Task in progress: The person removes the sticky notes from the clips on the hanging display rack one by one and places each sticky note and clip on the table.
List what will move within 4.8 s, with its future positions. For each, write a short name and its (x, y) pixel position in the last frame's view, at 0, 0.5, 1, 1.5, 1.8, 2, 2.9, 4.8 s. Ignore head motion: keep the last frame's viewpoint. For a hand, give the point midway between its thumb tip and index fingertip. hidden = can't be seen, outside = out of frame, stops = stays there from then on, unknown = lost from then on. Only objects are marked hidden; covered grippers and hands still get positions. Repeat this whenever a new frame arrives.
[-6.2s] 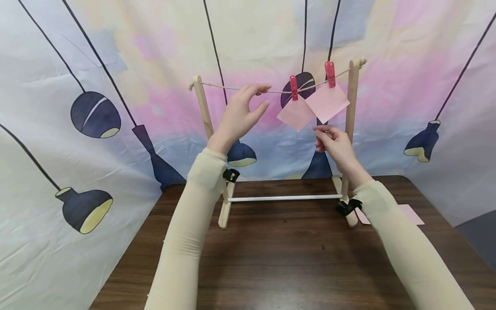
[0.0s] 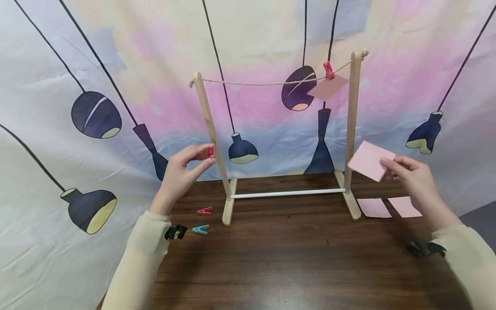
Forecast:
red clothespin: (212, 152) (205, 195) (203, 233) (198, 245) stops
pink sticky note: (370, 161) (393, 183) (387, 209) (384, 232) (386, 229) (385, 230) (386, 234) (388, 236)
left hand: (206, 155) (203, 198) (203, 239) (196, 255) (196, 252) stops
right hand: (378, 164) (402, 187) (397, 215) (396, 232) (397, 241) (397, 243) (400, 242) (405, 237)

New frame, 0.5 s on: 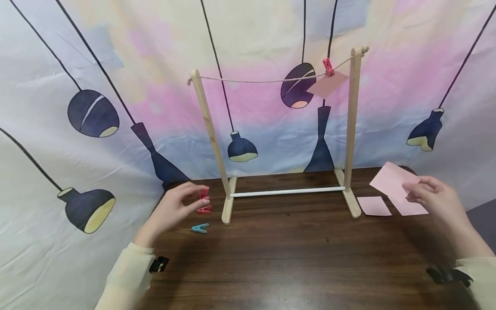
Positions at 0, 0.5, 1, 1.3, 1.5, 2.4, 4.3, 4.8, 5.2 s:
red clothespin: (204, 195) (202, 233) (197, 245) (198, 242) (198, 243) stops
pink sticky note: (394, 182) (388, 208) (384, 231) (386, 227) (385, 229) (386, 233) stops
left hand: (202, 197) (202, 238) (196, 254) (195, 252) (196, 251) (196, 251) (194, 249) (194, 238) (201, 216)
right hand: (403, 186) (398, 213) (397, 231) (398, 239) (397, 242) (400, 241) (406, 236) (400, 222) (382, 207)

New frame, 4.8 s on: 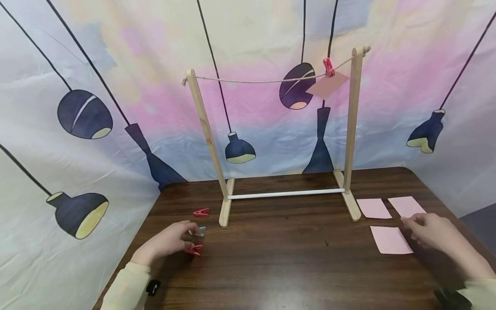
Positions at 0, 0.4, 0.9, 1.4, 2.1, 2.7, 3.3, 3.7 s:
left hand: (191, 242) (198, 219) (206, 199) (214, 178) (233, 141) (246, 107) (276, 87) unknown
right hand: (401, 225) (383, 210) (359, 193) (340, 173) (326, 144) (320, 116) (321, 93) unknown

